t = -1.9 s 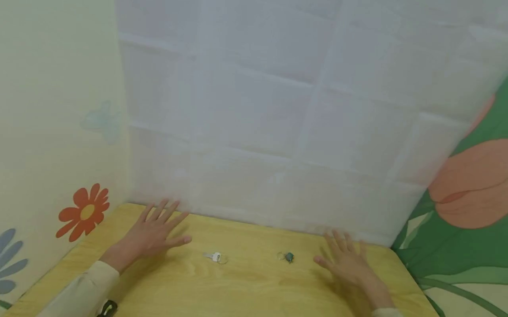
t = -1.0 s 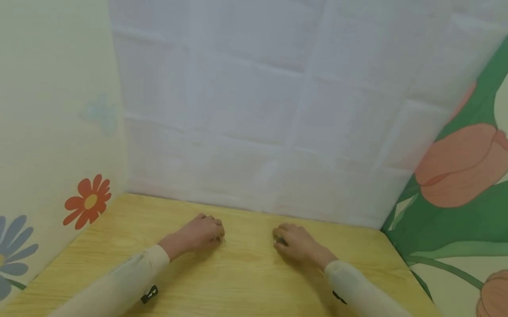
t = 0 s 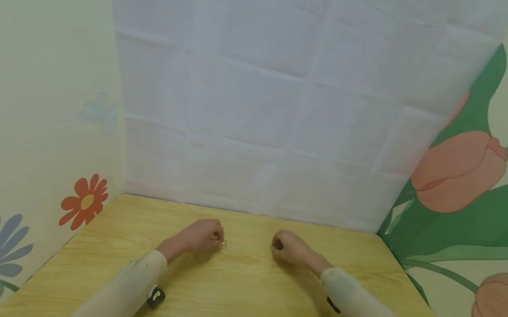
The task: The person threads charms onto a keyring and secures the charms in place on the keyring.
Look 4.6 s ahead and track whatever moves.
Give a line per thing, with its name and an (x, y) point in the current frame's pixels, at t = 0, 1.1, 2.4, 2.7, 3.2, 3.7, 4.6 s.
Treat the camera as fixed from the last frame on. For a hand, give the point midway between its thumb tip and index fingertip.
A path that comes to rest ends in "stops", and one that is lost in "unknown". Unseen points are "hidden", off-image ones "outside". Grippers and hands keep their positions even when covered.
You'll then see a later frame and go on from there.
silver key on a gold ring: (221, 243) (237, 239) (245, 247) (245, 253) (245, 245) (244, 246) (249, 251)
green charm on a gold ring: (277, 247) (280, 263) (283, 250) (280, 251) (273, 249) (271, 250) (264, 248)
left hand: (213, 244) (231, 229) (241, 242) (241, 245) (241, 240) (241, 238) (243, 242)
right hand: (264, 249) (264, 253) (278, 234) (276, 235) (272, 238) (266, 242) (260, 238)

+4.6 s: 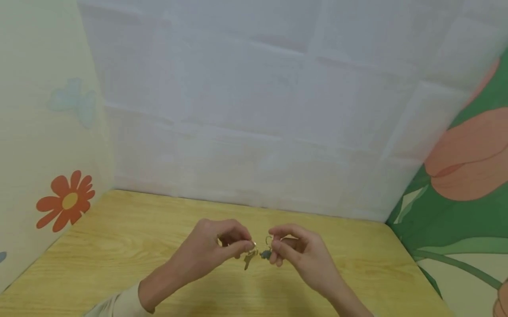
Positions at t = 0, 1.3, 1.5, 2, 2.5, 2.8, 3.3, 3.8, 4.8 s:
green charm on a gold ring: (267, 252) (260, 259) (259, 263) (258, 263) (264, 263) (262, 267) (262, 269) (258, 271) (260, 262)
left hand: (243, 245) (241, 249) (240, 250) (243, 250) (244, 255) (242, 258) (243, 256) (243, 256) (246, 240)
right hand: (262, 239) (260, 248) (257, 252) (259, 257) (259, 258) (259, 260) (258, 257) (255, 255) (261, 248)

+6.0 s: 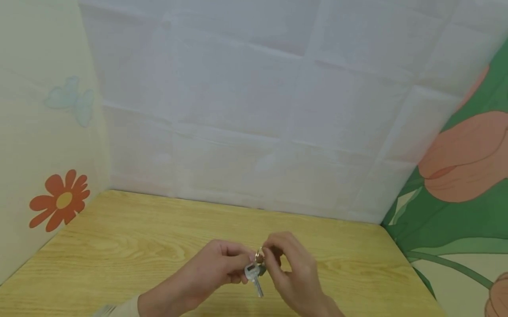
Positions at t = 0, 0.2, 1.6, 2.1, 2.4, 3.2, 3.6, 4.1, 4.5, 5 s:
silver key on a gold ring: (254, 274) (252, 270) (258, 256) (257, 262) (258, 256) (258, 261) (261, 257) (261, 264) stops
right hand: (255, 249) (257, 247) (259, 244) (260, 242) (259, 244) (261, 244) stops

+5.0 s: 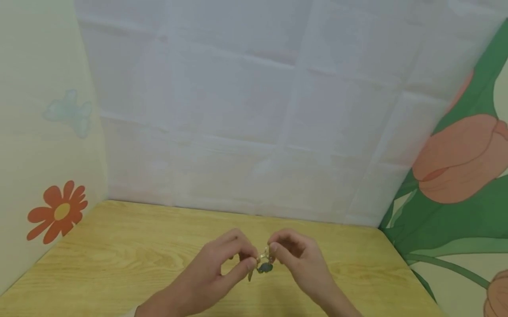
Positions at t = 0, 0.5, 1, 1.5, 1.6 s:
silver key on a gold ring: (253, 268) (245, 267) (245, 253) (237, 253) (235, 250)
green charm on a gold ring: (265, 266) (275, 267) (270, 253) stops
left hand: (248, 264) (244, 255) (239, 253) (230, 251) (227, 249)
right hand: (260, 246) (258, 244) (256, 247) (254, 257) (253, 257)

